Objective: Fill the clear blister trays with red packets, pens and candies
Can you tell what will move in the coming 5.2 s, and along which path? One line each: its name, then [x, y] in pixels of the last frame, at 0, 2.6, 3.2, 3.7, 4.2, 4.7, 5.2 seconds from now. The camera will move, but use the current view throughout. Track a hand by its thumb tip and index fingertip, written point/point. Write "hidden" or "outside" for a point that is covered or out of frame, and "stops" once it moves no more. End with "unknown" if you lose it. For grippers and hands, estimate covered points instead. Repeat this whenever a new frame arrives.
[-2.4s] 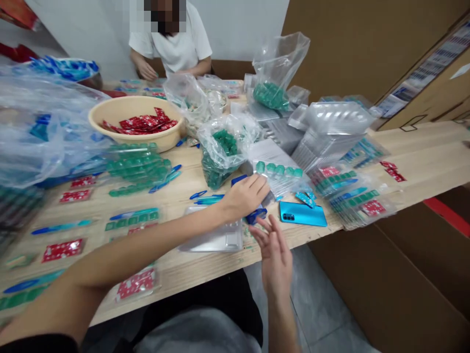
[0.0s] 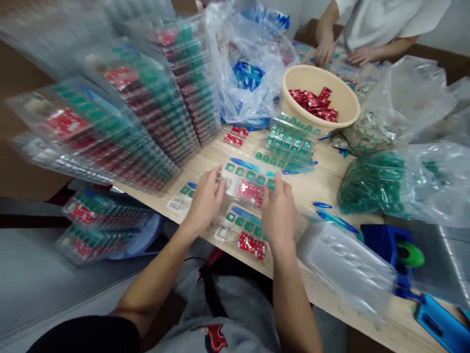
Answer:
filled blister tray: [246, 183] outside outside hidden hidden hidden hidden
stack of empty clear blister trays: [51, 34] [51, 34] [51, 34] [51, 34] [51, 34] [51, 34] [59, 28]
left hand: [221, 179]/[222, 166] outside outside unknown
right hand: [265, 187]/[271, 173] outside outside unknown

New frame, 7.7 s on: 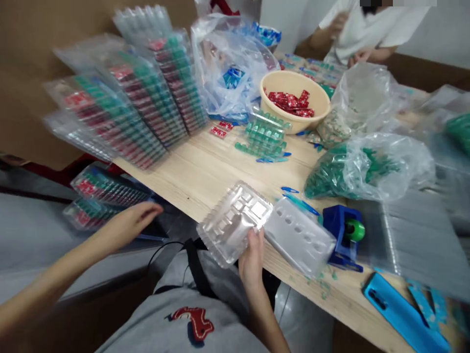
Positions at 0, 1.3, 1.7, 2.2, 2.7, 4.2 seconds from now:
stack of empty clear blister trays: [234, 223] [238, 212] [235, 221] [246, 230] [239, 231] hidden
clear blister tray: hidden hidden hidden [211, 178] [198, 167] hidden
right hand: [247, 228]/[248, 212] [211, 215]/[225, 203] [229, 216]/[242, 207] [239, 222]/[254, 211] [235, 226]/[251, 216] unknown

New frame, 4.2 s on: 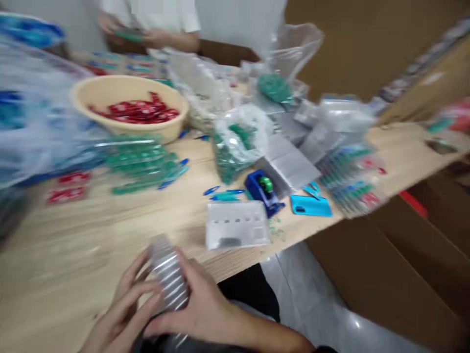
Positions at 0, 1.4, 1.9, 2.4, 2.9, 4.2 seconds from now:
stack of empty clear blister trays: hidden [181, 269] [154, 291] [198, 256] [163, 288] [224, 238]
clear blister tray: hidden hidden hidden [44, 352] [29, 337] [33, 328]

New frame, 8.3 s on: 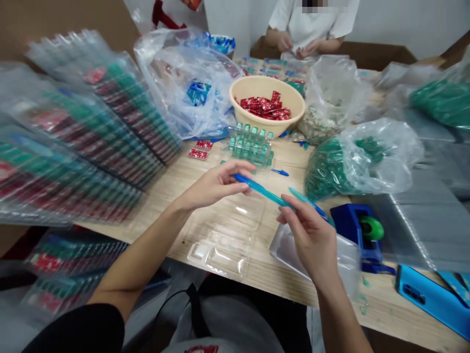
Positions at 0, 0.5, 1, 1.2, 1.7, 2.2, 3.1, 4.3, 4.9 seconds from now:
teal pen with blue cap: [262, 191] [233, 190] [247, 197] stops
teal pen with blue cap: [307, 202] [307, 202] [307, 202] [307, 202] [304, 199] [295, 189] [362, 225] [224, 227] [224, 227]
teal pen with blue cap: hidden hidden hidden hidden hidden hidden hidden [333, 223] [309, 204]
blue pen cap: [280, 173] [280, 173] [280, 173] [280, 173] [284, 185] [286, 188] [292, 201] [221, 213] [244, 205]
left hand: [251, 189]/[251, 174] [221, 186]/[226, 187] [233, 191]/[240, 189] [267, 183]/[275, 183] [286, 177]/[293, 175] [283, 184]/[285, 186] [296, 199]/[288, 191] [220, 204]/[214, 206] [246, 207]/[241, 201]
right hand: [283, 206]/[276, 197] [303, 224]/[298, 214] [317, 251]/[312, 236] [324, 256]/[315, 242] [331, 214]/[322, 216] [305, 197]/[301, 196] [359, 224]/[364, 219] [334, 213]/[326, 216] [318, 214]/[316, 215]

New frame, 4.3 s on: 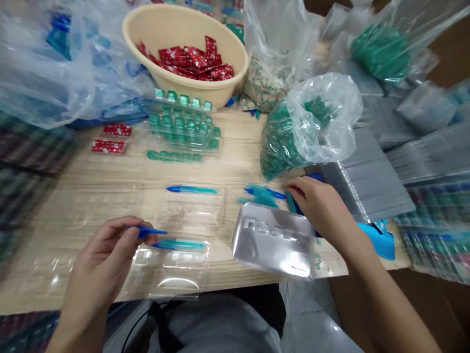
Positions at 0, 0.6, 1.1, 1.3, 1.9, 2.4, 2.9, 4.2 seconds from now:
teal pen with blue cap: [292, 201] [271, 177] hidden [322, 217] hidden [37, 204] [84, 171] [87, 193]
blue pen cap: [148, 231] [187, 207] [222, 221] [241, 230] hidden [46, 219] [81, 181] [73, 212]
left hand: [139, 224]/[137, 224] [185, 213]/[180, 206] [205, 222]/[213, 229] [235, 230]/[242, 219] [180, 273]/[191, 245] [65, 182]/[75, 204] [85, 164]/[80, 169] [93, 190]/[94, 189]
right hand: [291, 190]/[285, 194] [277, 193]/[276, 193] [285, 206]/[294, 191] [263, 229]/[273, 214] [248, 260]/[246, 260] [210, 257]/[199, 239] [223, 263]/[215, 247] [227, 277]/[216, 267]

